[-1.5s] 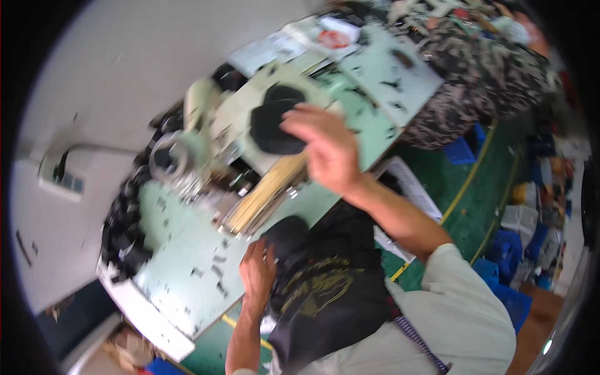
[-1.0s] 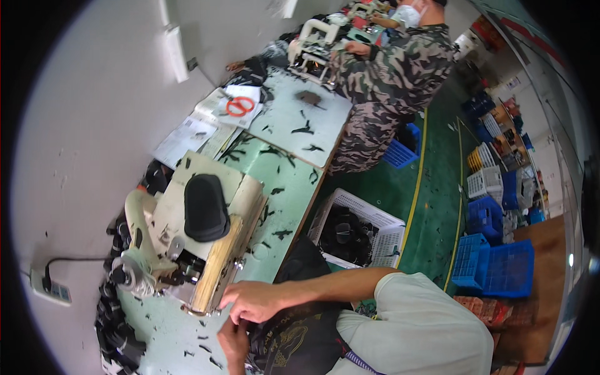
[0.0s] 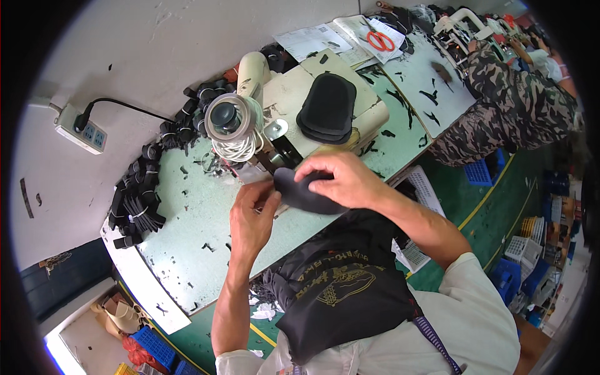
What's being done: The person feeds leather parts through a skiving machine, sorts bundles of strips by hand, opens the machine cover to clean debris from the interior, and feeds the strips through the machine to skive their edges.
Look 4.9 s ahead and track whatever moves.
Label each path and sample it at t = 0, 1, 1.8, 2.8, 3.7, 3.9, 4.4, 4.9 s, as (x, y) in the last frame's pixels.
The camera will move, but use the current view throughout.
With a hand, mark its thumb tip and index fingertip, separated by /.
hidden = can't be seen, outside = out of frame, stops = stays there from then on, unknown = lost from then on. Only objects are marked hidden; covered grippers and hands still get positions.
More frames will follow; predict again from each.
rounded black leather piece: (306, 192) (267, 211) (321, 100) hidden hidden hidden hidden hidden
stack of rounded black leather pieces: (327, 108) (327, 108) (331, 112) (371, 192) (332, 213) (307, 233) (323, 236) (310, 221)
white rubber band: (349, 179) (349, 179) (349, 179) (349, 179) (349, 179) (349, 179) (333, 208) (308, 250)
left hand: (270, 190)/(266, 185) (258, 186)/(254, 183) (317, 102)/(291, 89) (380, 195)/(362, 177) (312, 220)/(313, 205) (303, 231)/(296, 214) (325, 237)/(323, 218) (310, 227)/(298, 198)
right hand: (314, 184)/(302, 175) (283, 214)/(273, 199) (365, 133)/(365, 114) (388, 181)/(367, 155) (340, 207)/(338, 180) (323, 214)/(320, 195) (331, 220)/(327, 210) (347, 266)/(333, 252)

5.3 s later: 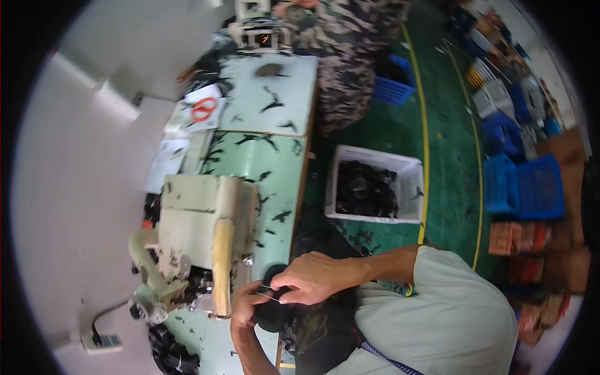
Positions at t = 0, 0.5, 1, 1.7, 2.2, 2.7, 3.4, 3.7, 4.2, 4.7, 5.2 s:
stack of rounded black leather pieces: (272, 300) (365, 187) hidden hidden hidden hidden hidden hidden hidden hidden hidden
curved black leather piece: hidden hidden (156, 207) (115, 170) (316, 187) (297, 248) (289, 260) (289, 259) (300, 277) (291, 300) (265, 305)
left hand: (270, 294)/(273, 281) (335, 257)/(326, 232) (279, 327)/(273, 317) (272, 305)/(268, 290) (265, 238)/(261, 225) (280, 260)/(261, 238) (284, 269)/(263, 249) (292, 269)/(290, 267) (286, 283)/(295, 275) (287, 305)/(271, 289) (243, 309)/(239, 307)
right hand: (286, 299)/(280, 286) (375, 191)/(366, 196) (141, 200)/(138, 189) (118, 144)/(105, 142) (335, 138)/(330, 108) (302, 257)/(294, 245) (292, 260)/(286, 248) (296, 265)/(294, 258) (289, 261)/(288, 254) (279, 297)/(277, 294) (257, 312)/(257, 306)

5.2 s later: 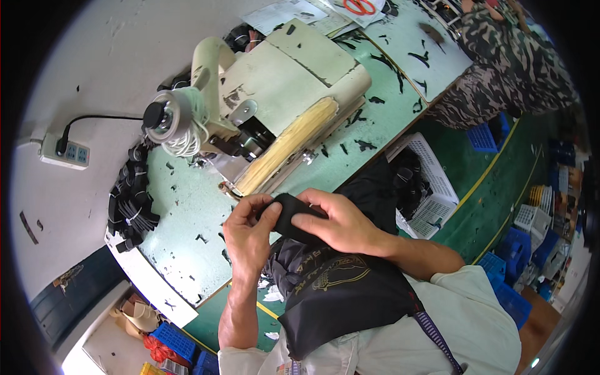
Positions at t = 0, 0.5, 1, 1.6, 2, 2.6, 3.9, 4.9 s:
curved black leather piece: (293, 216) (270, 190) (276, 185) (343, 222) (423, 176) hidden hidden hidden
bundle of black leather strips: (138, 213) (138, 213) (138, 213) (138, 213) (138, 213) hidden (136, 206) (285, 281)
left hand: (275, 205)/(270, 200) (243, 171)/(241, 172) (241, 160)/(238, 162) (327, 239)/(336, 224) (331, 215)/(342, 208) (308, 223)/(311, 217) (156, 210)/(129, 216) (258, 272)/(274, 246)
right hand: (295, 220)/(292, 212) (270, 176)/(269, 170) (274, 162)/(268, 158) (356, 209)/(354, 213) (443, 195)/(441, 192) (374, 215)/(372, 212) (306, 86)/(302, 82) (289, 251)/(284, 244)

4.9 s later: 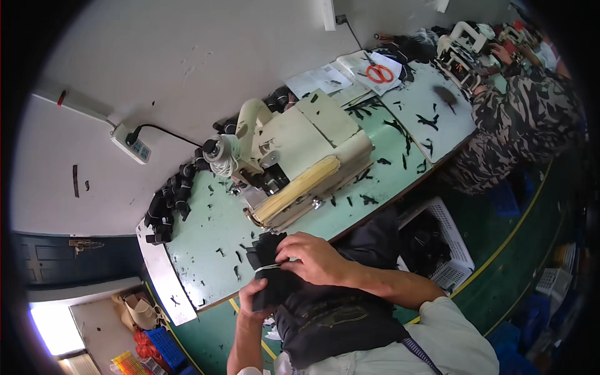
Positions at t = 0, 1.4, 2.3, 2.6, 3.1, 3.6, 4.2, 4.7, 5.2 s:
bundle of black leather strips: (268, 270) (229, 281) (259, 256) (263, 256) (269, 257) (234, 266) (225, 265) (220, 267) (212, 272)
white rubber band: (267, 267) (275, 268) hidden hidden hidden hidden (319, 219) stops
white rubber band: (267, 268) (267, 268) hidden hidden hidden (250, 269) (244, 268) (243, 271) (239, 279)
left hand: (258, 278)/(278, 265) (271, 281)/(287, 271) (280, 255)/(300, 243) (282, 246)/(301, 235) (254, 276)/(274, 261) (249, 283)/(271, 259) (241, 281)/(264, 255) (253, 284)/(263, 269) (249, 293)/(260, 277)
right hand: (286, 265)/(282, 257) (283, 271)/(284, 266) (268, 276)/(268, 273) (279, 255)/(295, 263) (295, 226)/(294, 219) (334, 215)/(330, 211) (317, 222)/(314, 212) (256, 270)/(253, 267) (250, 279)/(250, 275)

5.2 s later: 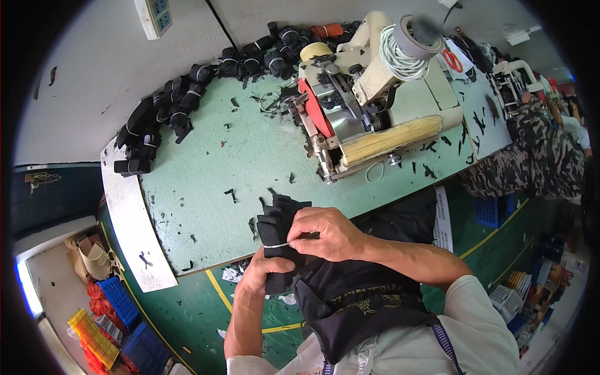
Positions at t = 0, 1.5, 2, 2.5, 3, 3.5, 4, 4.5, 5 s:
bundle of black leather strips: (280, 244) (293, 203) (292, 220) (257, 211) (257, 212) (235, 206) (234, 222) (234, 221) (243, 211)
white rubber band: (278, 246) hidden (312, 233) (333, 203) (348, 182) stops
left hand: (289, 267)/(298, 242) (290, 239)/(295, 233) (292, 250)/(294, 238) (264, 234)/(271, 210) (281, 239)/(265, 208) (252, 221)/(229, 210) (245, 227)/(231, 212) (248, 232)/(231, 215) (237, 228)/(230, 214)
right hand: (294, 246)/(294, 240) (291, 241)/(291, 234) (312, 225)/(322, 233) (348, 197)/(344, 189) (256, 236)/(259, 191) (232, 223)/(250, 185) (243, 217)/(247, 209) (234, 226)/(247, 211) (236, 216)/(248, 205)

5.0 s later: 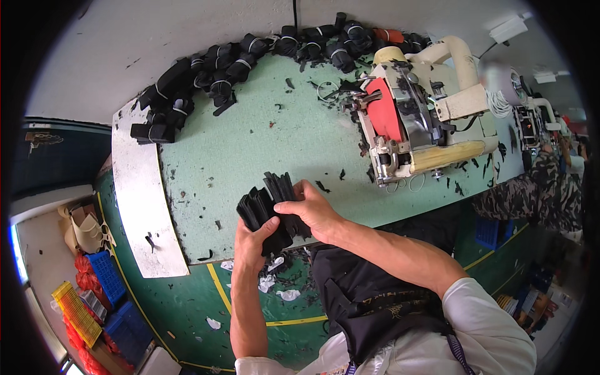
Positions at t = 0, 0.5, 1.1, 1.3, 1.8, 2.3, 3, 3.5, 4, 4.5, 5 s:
bundle of black leather strips: (284, 201) (285, 191) (282, 201) (263, 226) (264, 231) (278, 218) (244, 223) (243, 237) (267, 235) (253, 234) (254, 235)
small stack of black leather strips: (260, 217) (201, 201) (208, 212) stops
black leather strip: hidden hidden hidden hidden hidden hidden (331, 173) (340, 164) stops
black leather strip: hidden hidden hidden hidden hidden hidden hidden hidden (276, 231) (313, 195) (331, 174)
black leather strip: hidden hidden hidden hidden hidden hidden hidden hidden hidden (262, 233) (275, 210)
left hand: (277, 218)/(267, 202) (211, 202)/(182, 191) (297, 224)/(277, 199) (270, 238)/(257, 216) (282, 240)/(271, 226) (281, 230)/(279, 218) (250, 222)/(243, 216) (251, 235)/(247, 226) (280, 243)/(276, 231) (263, 234)/(258, 225) (267, 236)/(259, 226)
right hand: (278, 205)/(289, 195) (281, 205)/(295, 191) (275, 215)/(289, 206) (288, 214)/(293, 200) (303, 230)/(305, 223) (287, 223)/(289, 221) (324, 177)/(329, 168) (270, 214)/(276, 206) (276, 233)/(281, 223) (317, 189)/(321, 186) (277, 211)/(286, 197)

